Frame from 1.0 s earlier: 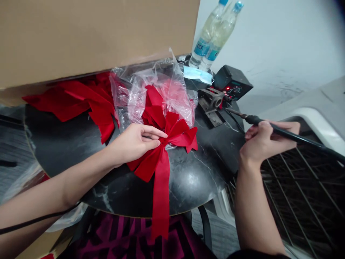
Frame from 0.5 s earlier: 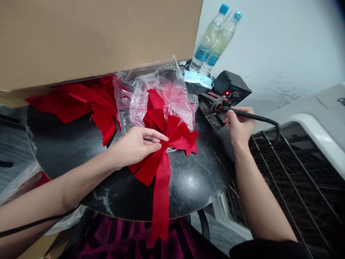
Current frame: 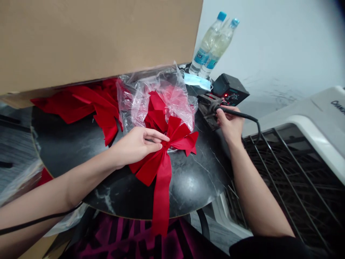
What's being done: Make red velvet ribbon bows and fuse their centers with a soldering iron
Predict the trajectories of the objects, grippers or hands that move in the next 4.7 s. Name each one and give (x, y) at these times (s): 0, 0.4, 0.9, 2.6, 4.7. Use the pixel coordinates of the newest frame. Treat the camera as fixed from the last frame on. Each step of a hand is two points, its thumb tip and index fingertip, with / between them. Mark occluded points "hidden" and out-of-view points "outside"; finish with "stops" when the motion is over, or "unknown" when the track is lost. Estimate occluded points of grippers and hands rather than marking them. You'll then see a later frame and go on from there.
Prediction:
red velvet bow: (167, 144) (166, 153) (102, 231) hidden hidden
left hand: (165, 146)/(170, 141) (165, 156)/(164, 138) (91, 242)/(95, 200) (28, 183)/(28, 182) unknown
right hand: (217, 110)/(222, 107) (218, 114)/(220, 120) (207, 144)/(206, 145) (103, 116)/(111, 110) (157, 115)/(160, 118)

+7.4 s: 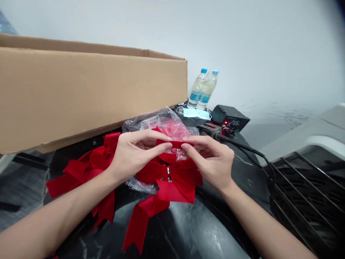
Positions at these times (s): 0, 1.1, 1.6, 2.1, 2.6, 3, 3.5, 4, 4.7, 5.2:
red velvet bow: (168, 173) (168, 173) (168, 164) (167, 172) (170, 171) (179, 165) (188, 172) (187, 167) (188, 169) (189, 172)
short red velvet strip: (175, 145) (172, 153) (215, 202) (213, 213) (217, 214) (253, 191) (191, 170) (189, 168) (190, 169) (191, 171)
left hand: (171, 147)/(172, 140) (170, 153)/(175, 142) (175, 169)/(174, 164) (175, 186)/(179, 184) (179, 175)/(177, 186) (183, 160)/(185, 165) (192, 179)/(194, 176) (186, 168)/(188, 158) (188, 167)/(186, 160) (187, 169)/(185, 163)
right hand: (183, 147)/(183, 137) (178, 152)/(176, 153) (212, 202)/(210, 202) (209, 212)/(213, 219) (214, 217)/(213, 219) (239, 189)/(237, 188) (190, 177)/(189, 184) (192, 175)/(190, 176) (193, 176)/(192, 174) (193, 176)/(193, 178)

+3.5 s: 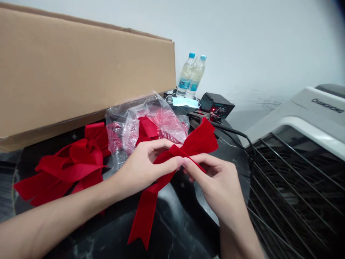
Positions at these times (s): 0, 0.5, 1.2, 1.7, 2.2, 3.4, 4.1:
red velvet bow: (179, 155) (178, 151) (179, 152) (180, 154) (181, 155) (180, 154) (179, 165)
short red velvet strip: (182, 153) (180, 151) (181, 152) (183, 154) (182, 153) (182, 154) (181, 165)
left hand: (184, 161)/(185, 158) (177, 152)/(179, 142) (179, 150)/(177, 144) (179, 152)/(176, 147) (178, 155)/(174, 148) (180, 154)/(175, 148) (178, 164)/(166, 154)
right hand: (182, 160)/(181, 166) (184, 158)/(181, 159) (184, 159)/(184, 157) (184, 158)/(184, 160) (183, 157)/(183, 159) (183, 159)/(188, 165) (184, 168)/(189, 172)

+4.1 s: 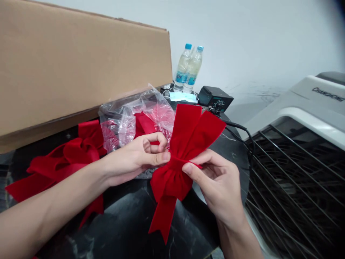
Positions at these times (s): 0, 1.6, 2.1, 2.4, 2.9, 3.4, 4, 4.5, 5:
red velvet bow: (177, 160) (180, 164) (173, 152) (172, 151) (173, 155) (174, 169) stops
short red velvet strip: (179, 161) (180, 164) (181, 160) (182, 157) (180, 160) (176, 170) (171, 168) stops
left hand: (176, 160)/(163, 150) (182, 165)/(180, 173) (177, 154)/(165, 155) (173, 151)/(172, 148) (179, 155)/(166, 156) (178, 170)/(171, 144) (173, 176)/(173, 147) (177, 176)/(176, 147) (174, 177)/(178, 157)
right hand: (182, 164)/(188, 168) (210, 199)/(193, 200) (190, 217)/(177, 214) unknown

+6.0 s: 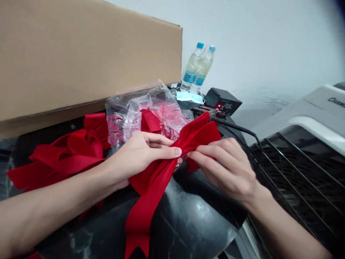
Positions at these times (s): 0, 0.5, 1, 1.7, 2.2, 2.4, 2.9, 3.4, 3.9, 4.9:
red velvet bow: (182, 153) (176, 146) (175, 141) (169, 131) (170, 134) (167, 129) (168, 129) (177, 148) (177, 146) (175, 144)
left hand: (184, 153)/(180, 150) (180, 147)/(174, 141) (178, 139)/(173, 137) (175, 128)/(167, 129) (174, 131)/(171, 131) (172, 128)/(167, 126) (171, 127)/(166, 127) (179, 152)/(176, 147) (180, 147)/(177, 140) (179, 143)/(178, 142)
right hand: (200, 161)/(191, 158) (181, 156)/(175, 159) (180, 157)/(175, 159) (176, 144)/(171, 144) (176, 146)/(171, 149) (171, 158)/(170, 160) (196, 179)/(200, 186) (188, 154)/(181, 147) (192, 158)/(192, 160) (214, 128)/(223, 139)

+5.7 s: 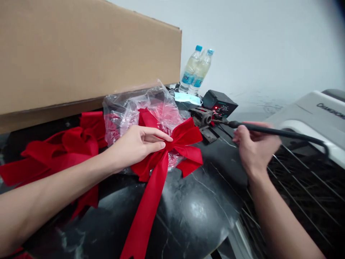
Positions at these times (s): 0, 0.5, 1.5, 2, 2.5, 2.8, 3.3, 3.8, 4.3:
black soldering iron: (241, 126) hidden hidden (186, 154) (184, 155) (183, 155) (179, 160) (178, 159) hidden
red velvet bow: (168, 145) (167, 151) stops
left hand: (171, 144)/(173, 142) (166, 151)/(172, 146) (167, 152)/(174, 149) (168, 152)/(174, 150) (168, 152)/(174, 150) (168, 153)/(174, 150) (166, 152)/(174, 150) stops
right hand: (237, 125)/(242, 123) (213, 154)/(219, 153) (199, 161)/(204, 158) (195, 161)/(201, 157) (193, 162)/(200, 158) (195, 163)/(201, 159) (194, 167)/(199, 164) (190, 168)/(195, 168) (189, 166)/(193, 166)

